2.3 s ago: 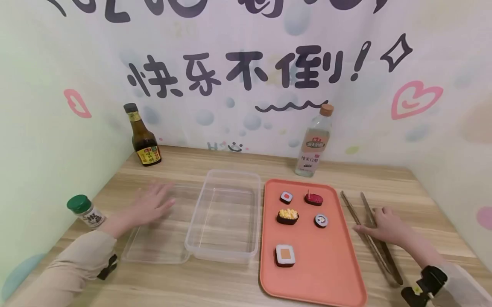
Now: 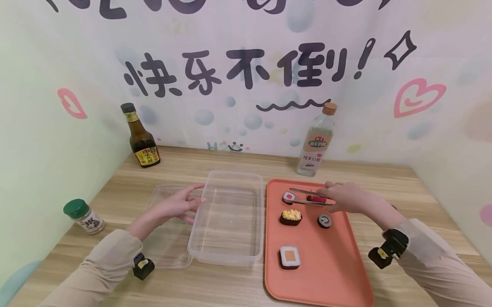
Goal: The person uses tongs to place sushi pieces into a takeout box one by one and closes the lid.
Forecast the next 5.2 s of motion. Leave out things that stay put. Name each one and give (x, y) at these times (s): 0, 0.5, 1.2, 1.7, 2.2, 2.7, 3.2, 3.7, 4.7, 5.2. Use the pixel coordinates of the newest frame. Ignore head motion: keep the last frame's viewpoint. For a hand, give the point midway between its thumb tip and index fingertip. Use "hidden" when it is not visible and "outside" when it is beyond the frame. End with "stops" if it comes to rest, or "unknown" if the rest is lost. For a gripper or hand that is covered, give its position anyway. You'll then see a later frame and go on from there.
metal tongs: (342, 202) (340, 199) (338, 194) (334, 180) (304, 173) (261, 180) (254, 180) (283, 176) (372, 200) (370, 195)
small red-centered sushi roll: (288, 198) (288, 198) (288, 197) (282, 177) (252, 169) (223, 192) stops
right hand: (319, 204) (317, 203) (317, 198) (314, 182) (285, 174) (249, 188) (243, 188) (266, 180) (349, 200) (346, 196)

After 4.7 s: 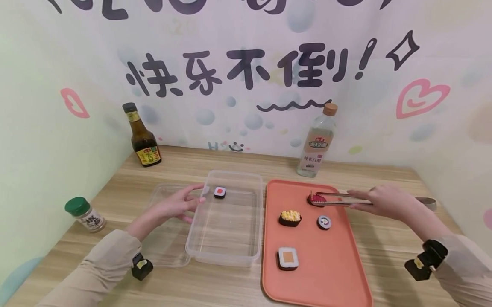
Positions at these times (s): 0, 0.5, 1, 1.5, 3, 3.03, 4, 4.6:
metal tongs: (373, 201) (371, 197) (345, 175) (284, 170) (343, 207) (343, 208) (335, 184) (257, 195)
red roe sushi: (316, 200) (314, 194) (288, 173) (241, 185) (241, 193) stops
yellow corn sushi: (290, 218) (290, 218) (290, 218) (290, 218) (290, 218) (290, 217) (279, 187) (217, 208)
right hand: (349, 202) (346, 198) (319, 177) (269, 179) (323, 211) (323, 212) (316, 188) (246, 203)

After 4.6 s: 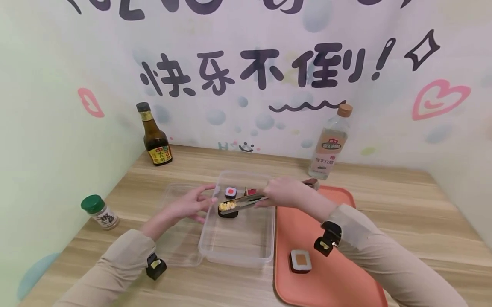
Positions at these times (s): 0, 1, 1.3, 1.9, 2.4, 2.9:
metal tongs: (269, 196) (404, 229) (393, 212) (294, 191) (329, 199) (355, 233)
round swirl sushi roll: hidden (336, 225) (324, 206) (249, 204) (250, 211) (250, 211)
square orange-centered sushi: (301, 261) (301, 261) (301, 261) (301, 261) (301, 261) (297, 249)
right hand: (259, 204) (379, 229) (368, 213) (283, 200) (307, 203) (334, 235)

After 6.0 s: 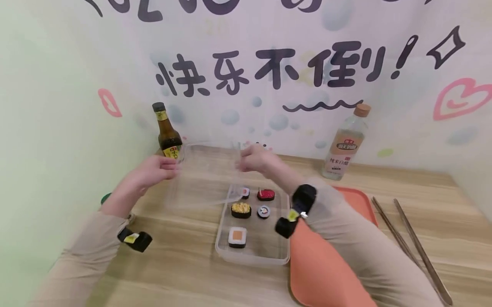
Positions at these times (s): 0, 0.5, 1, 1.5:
clear plastic lid: (206, 175) (270, 177) (256, 211) (254, 212)
left hand: (178, 167) (235, 157) (235, 192) unknown
right hand: (234, 163) (300, 153) (288, 203) (280, 176)

